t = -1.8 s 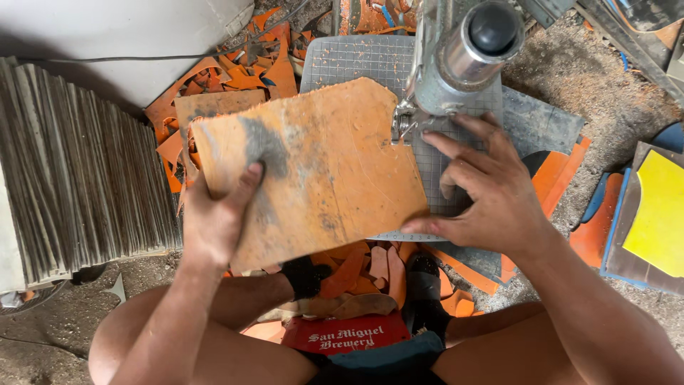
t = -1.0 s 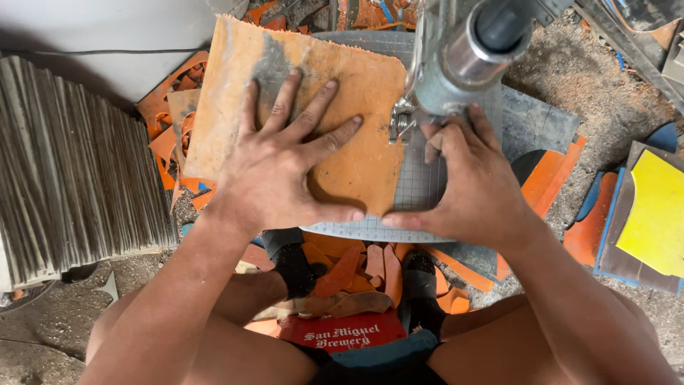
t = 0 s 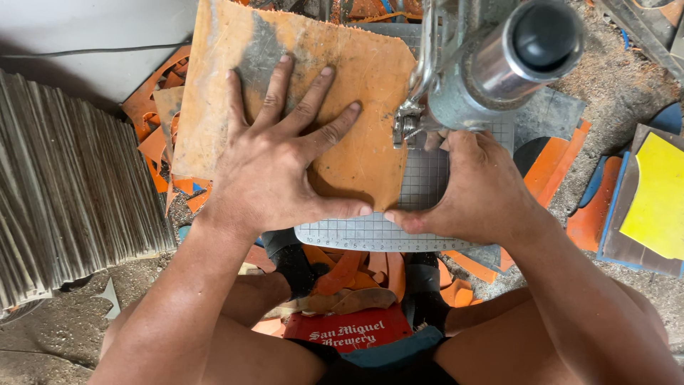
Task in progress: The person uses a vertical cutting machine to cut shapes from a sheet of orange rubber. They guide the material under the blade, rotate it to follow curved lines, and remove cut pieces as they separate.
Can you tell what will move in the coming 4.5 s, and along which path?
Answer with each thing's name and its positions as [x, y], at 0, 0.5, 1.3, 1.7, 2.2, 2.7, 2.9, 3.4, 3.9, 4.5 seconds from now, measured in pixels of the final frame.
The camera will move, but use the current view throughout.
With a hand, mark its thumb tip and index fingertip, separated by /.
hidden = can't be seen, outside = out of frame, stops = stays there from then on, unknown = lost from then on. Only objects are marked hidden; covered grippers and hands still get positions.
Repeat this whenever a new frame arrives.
stained orange rubber sheet: [297, 105] [298, 99] [302, 81] [304, 74] [307, 65] [291, 68] [285, 89] [268, 134] [273, 156] [276, 164]
left hand: [371, 220]/[355, 115] [367, 209]/[357, 103] [365, 188]/[360, 83] [367, 181]/[360, 72] [372, 171]/[362, 62] [386, 170]/[348, 65] [391, 169]/[340, 76] [400, 173]/[322, 98] [408, 173]/[326, 114] [360, 220]/[356, 161]
right hand: [395, 222]/[437, 145] [393, 214]/[441, 132] [389, 195]/[413, 78] [390, 189]/[408, 89] [394, 180]/[400, 117] [404, 166]/[405, 76] [409, 169]/[408, 67] [417, 170]/[416, 73] [423, 164]/[464, 83] [379, 265]/[379, 215]

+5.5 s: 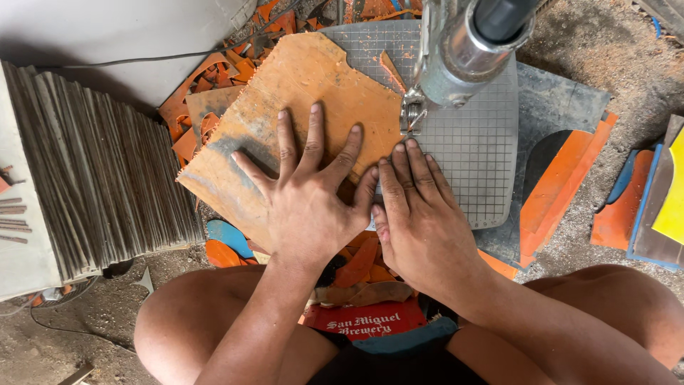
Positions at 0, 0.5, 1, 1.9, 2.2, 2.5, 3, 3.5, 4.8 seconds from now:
stained orange rubber sheet: [291, 139] [333, 202] [425, 254] [452, 238] [447, 232] [446, 226] [443, 221] [444, 213] [443, 198]
left hand: [374, 172]/[358, 134] [401, 210]/[369, 164] [409, 259]/[373, 182] [446, 264]/[396, 184] [430, 252]/[393, 177] [417, 242]/[392, 169] [408, 231]/[393, 163] [409, 219]/[393, 153] [400, 189]/[374, 119]
right hand: [378, 209]/[387, 162] [409, 211]/[399, 162] [431, 230]/[434, 183] [434, 215]/[452, 172] [427, 207]/[448, 169] [423, 200]/[445, 167] [422, 190]/[444, 158] [425, 177]/[446, 148] [428, 143]/[442, 130]

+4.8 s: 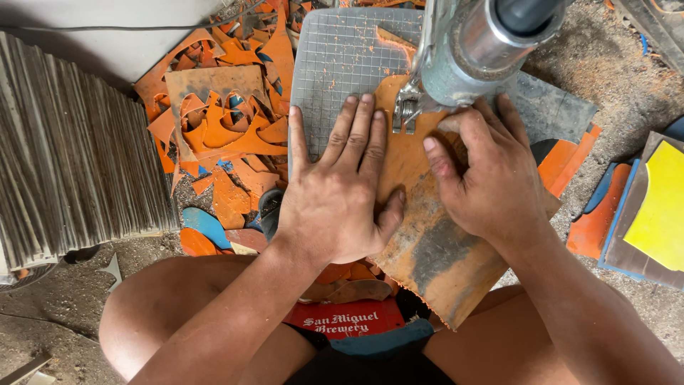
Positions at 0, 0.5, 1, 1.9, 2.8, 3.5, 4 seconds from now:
stained orange rubber sheet: [440, 203] [440, 198] [430, 185] [442, 161] [453, 131] [455, 115] [454, 102]
left hand: [395, 191]/[372, 112] [394, 185]/[376, 102] [332, 236]/[348, 136] [359, 230]/[351, 139] [385, 217]/[360, 133] [390, 203]/[366, 118] [397, 187]/[367, 103]
right hand: [429, 143]/[444, 130] [433, 130]/[449, 100] [358, 257]/[412, 186] [389, 252]/[415, 180] [416, 230]/[429, 161] [429, 212]/[444, 149] [439, 203]/[441, 114]

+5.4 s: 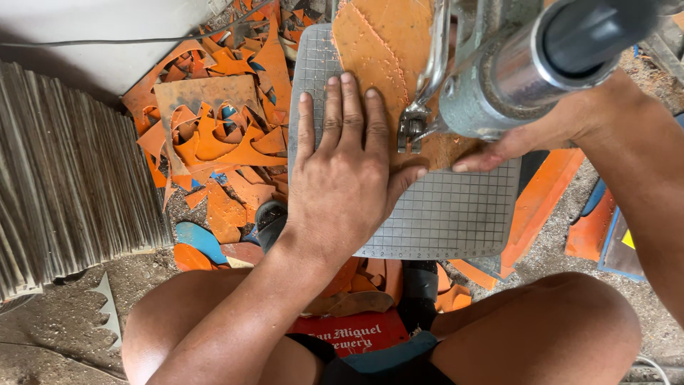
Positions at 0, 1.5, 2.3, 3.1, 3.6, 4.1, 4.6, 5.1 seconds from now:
stained orange rubber sheet: [449, 75] [410, 58] [382, 50] [367, 49] [362, 43] [365, 30] outside outside
sole-shaped orange rubber piece: hidden hidden hidden hidden [322, 112] [323, 107] [345, 73] [358, 69]
left hand: [424, 169]/[369, 97] [382, 164]/[355, 95] [392, 153]/[343, 102] [370, 155]/[339, 120] [369, 158]/[335, 139] [372, 155]/[337, 132] [329, 106]/[318, 95] [336, 8]/[315, 33]
right hand: [474, 158]/[468, 81] [445, 143]/[457, 101] [467, 111]/[474, 72] [453, 80]/[470, 43] [435, 65]/[458, 29] [425, 50]/[458, 18] [389, 2]/outside outside

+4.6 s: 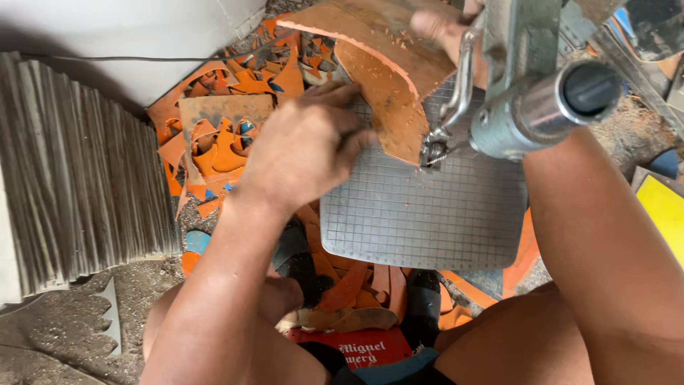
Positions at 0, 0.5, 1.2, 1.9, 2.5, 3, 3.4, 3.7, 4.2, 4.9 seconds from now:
stained orange rubber sheet: [401, 27] [501, 0] [524, 192] [515, 198] [509, 180] [501, 167] [501, 161] [501, 156] [504, 151] [510, 142]
sole-shaped orange rubber piece: [385, 105] [389, 100] [362, 182] hidden hidden hidden hidden hidden hidden hidden
left hand: [369, 131]/[359, 122] [376, 49]/[352, 67] [300, 199]/[307, 218] [403, 307]/[400, 277] [388, 236]/[400, 224] [399, 234]/[410, 219] [393, 227]/[410, 216] [391, 220]/[410, 210] [389, 211]/[406, 209] [396, 199]/[411, 194]
right hand: [418, 45]/[455, 24] [566, 2]/[603, 22] [572, 225]/[566, 217] [485, 250]/[578, 183] [460, 267]/[525, 172] [471, 255]/[528, 156] [470, 247]/[527, 153] [469, 243]/[529, 152] [469, 238]/[532, 152] [471, 225]/[526, 123]

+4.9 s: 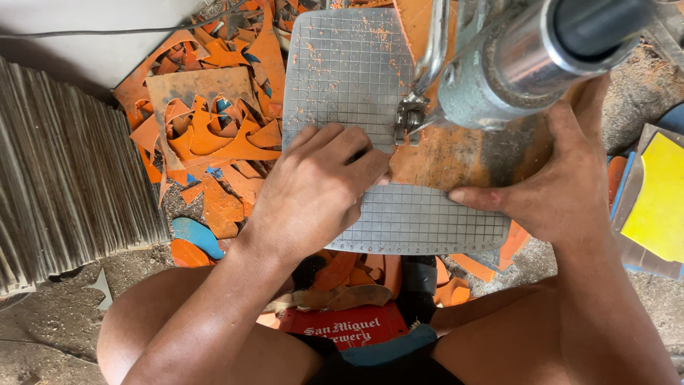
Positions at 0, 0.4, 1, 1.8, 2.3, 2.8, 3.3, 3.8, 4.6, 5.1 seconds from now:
stained orange rubber sheet: [489, 102] [494, 91] [500, 85] [509, 96] [518, 138] [514, 150] [510, 156] [512, 160] [515, 154] [525, 124]
left hand: [361, 177]/[376, 171] [359, 173]/[379, 156] [373, 158]/[382, 141] [383, 140]/[382, 123] [383, 135]/[377, 96] [390, 119]/[377, 76] [398, 106]/[375, 63] [400, 95]/[378, 53] [405, 92]/[407, 80] outside
right hand: [450, 201]/[509, 77] [454, 195]/[518, 68] [454, 186]/[531, 66] [448, 184]/[548, 93] [450, 244]/[508, 139] [451, 228]/[470, 180] [442, 222]/[463, 179] [436, 219]/[460, 176] [436, 207]/[460, 162] [451, 150]/[483, 94]

